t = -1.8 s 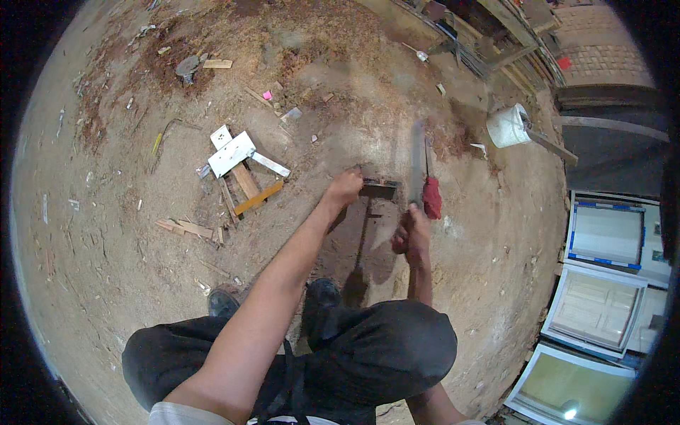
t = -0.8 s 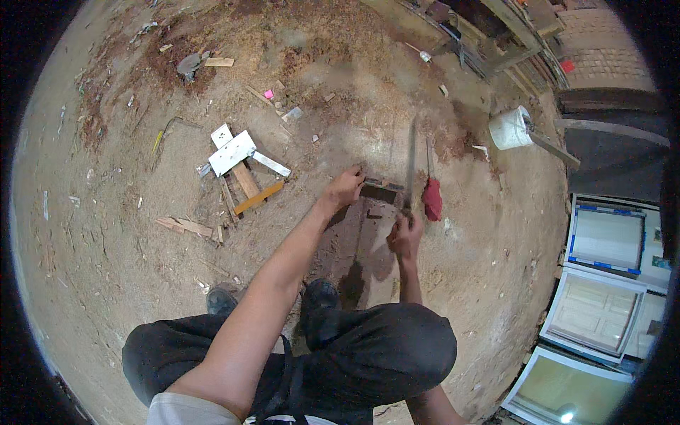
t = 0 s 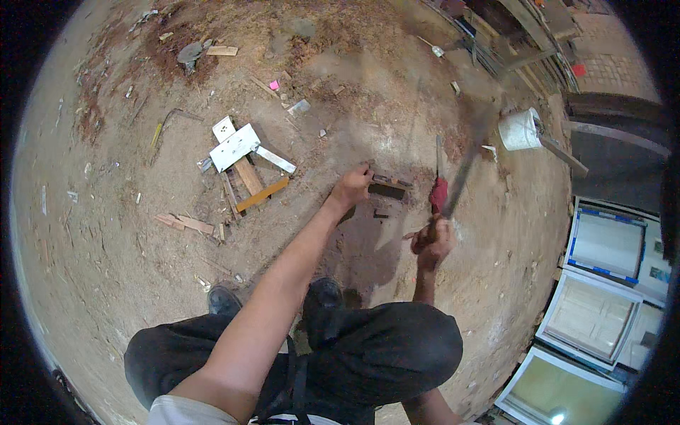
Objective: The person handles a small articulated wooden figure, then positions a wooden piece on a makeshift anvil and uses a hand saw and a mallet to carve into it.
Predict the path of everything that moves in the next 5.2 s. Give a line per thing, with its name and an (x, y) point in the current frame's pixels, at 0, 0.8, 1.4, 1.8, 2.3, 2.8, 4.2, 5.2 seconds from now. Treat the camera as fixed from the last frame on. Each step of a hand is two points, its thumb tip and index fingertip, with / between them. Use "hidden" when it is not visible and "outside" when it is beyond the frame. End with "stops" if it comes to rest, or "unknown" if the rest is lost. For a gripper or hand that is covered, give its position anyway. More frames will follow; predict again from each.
machete with dark handle: (455, 189) (466, 202) (400, 207) (406, 208) (451, 209) (462, 203) (425, 201) (437, 211)
left hand: (370, 181)/(372, 174) (369, 180)/(369, 176) (373, 183)/(378, 177) (382, 185)/(382, 176) (375, 179)/(374, 175) (371, 182)/(372, 176) (376, 181)/(377, 172) (383, 176)/(384, 168)
right hand: (444, 219)/(433, 224) (433, 233)/(426, 228) (403, 233)/(392, 247) (416, 232)/(403, 242) (425, 245)/(412, 250) (435, 243)/(420, 244) (422, 237)/(415, 241) (421, 250)/(415, 253)

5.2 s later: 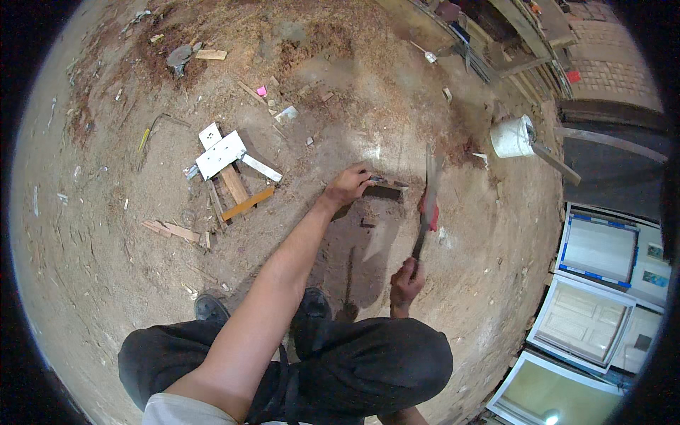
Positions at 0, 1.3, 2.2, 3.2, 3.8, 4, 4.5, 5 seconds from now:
machete with dark handle: (425, 221) (393, 214) (394, 214) (402, 225) (402, 215) (443, 212) (391, 216) (395, 216)
right hand: (408, 261)/(403, 263) (388, 247)/(391, 254) (389, 246)/(391, 254) (405, 262)/(391, 262) (400, 257)/(398, 257) (416, 259)/(413, 256) (390, 246)/(381, 256) (399, 247)/(386, 255)

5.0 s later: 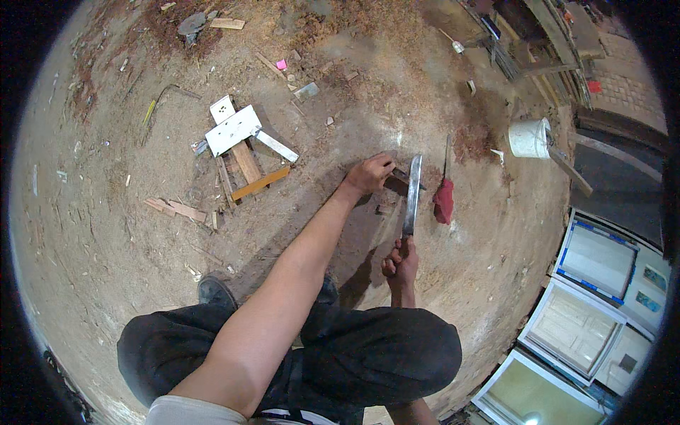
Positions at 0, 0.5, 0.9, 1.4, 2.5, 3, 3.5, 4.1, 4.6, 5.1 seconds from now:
machete with dark handle: (411, 206) (437, 217) (436, 199) (454, 203) (406, 204) (404, 200) (413, 209) (433, 217) (410, 210) (415, 201)
right hand: (413, 238)/(398, 245) (428, 245)/(415, 248) (417, 237)/(410, 242) (426, 239)/(414, 240) (397, 236)/(396, 240) (399, 236)/(391, 241) (418, 241)/(400, 249) (406, 245)/(404, 244) (409, 243)/(394, 250) (403, 237)/(399, 242)

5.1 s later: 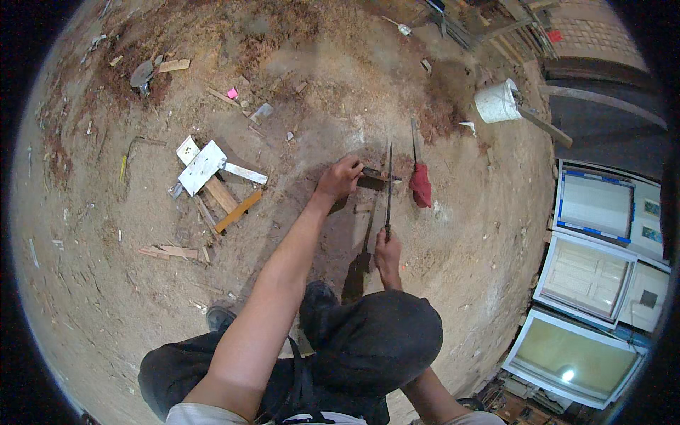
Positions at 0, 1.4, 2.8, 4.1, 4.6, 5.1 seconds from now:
machete with dark handle: (389, 193) (420, 194) (393, 191) (424, 194) (421, 193) (395, 199)
right hand: (385, 230)/(383, 236) (398, 233)/(392, 236) (389, 226)/(382, 235) (408, 232)/(398, 241) (419, 228)/(402, 238) (403, 228)/(391, 244)

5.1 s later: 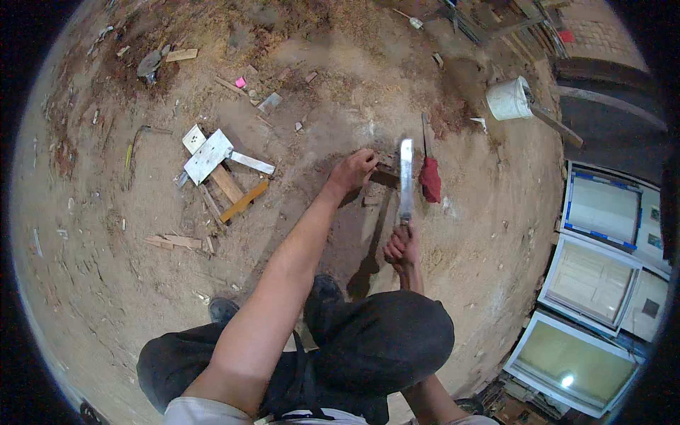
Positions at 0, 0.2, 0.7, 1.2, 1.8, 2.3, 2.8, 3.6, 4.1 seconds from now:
machete with dark handle: (406, 191) (461, 190) (460, 191) (447, 188) (427, 195) (442, 188) (454, 188) (402, 190) (396, 188)
right hand: (413, 221)/(401, 237) (433, 231)/(418, 233) (433, 234)/(417, 234) (420, 230)/(410, 235) (411, 226)/(408, 232) (420, 232)/(409, 232) (430, 229)/(416, 226) (400, 223)/(393, 239) (395, 216)/(393, 229)

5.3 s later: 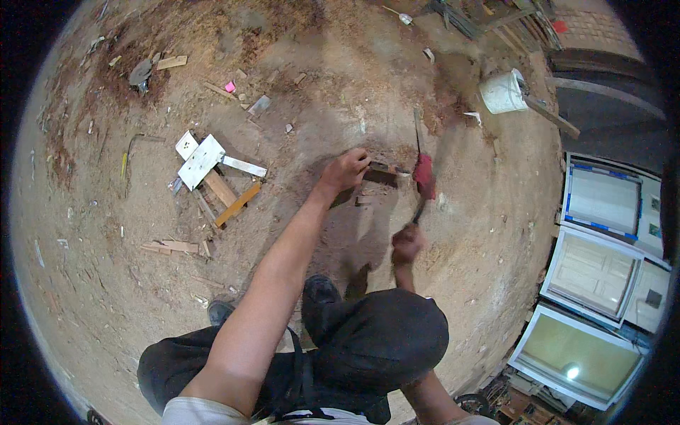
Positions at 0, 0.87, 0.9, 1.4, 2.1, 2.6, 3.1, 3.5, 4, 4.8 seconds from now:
machete with dark handle: (424, 197) (411, 193) (411, 190) (451, 183) (439, 180) (437, 180) (440, 180) (441, 182) (429, 183) (402, 196)
left hand: (368, 170)/(368, 161) (381, 170)/(384, 160) (382, 170)/(385, 161) (373, 170)/(376, 159) (378, 170)/(379, 163) (373, 171)/(376, 161) (375, 170)/(378, 161) (378, 168)/(381, 160) (377, 172)/(378, 164) (379, 172)/(384, 162)
right hand: (405, 224)/(399, 227) (416, 219)/(407, 241) (418, 220)/(410, 241) (424, 227)/(417, 227) (425, 223)/(414, 231) (425, 224)/(408, 235) (418, 226)/(409, 229) (430, 225)/(415, 235) (421, 222)/(408, 229) (395, 231)/(392, 243)

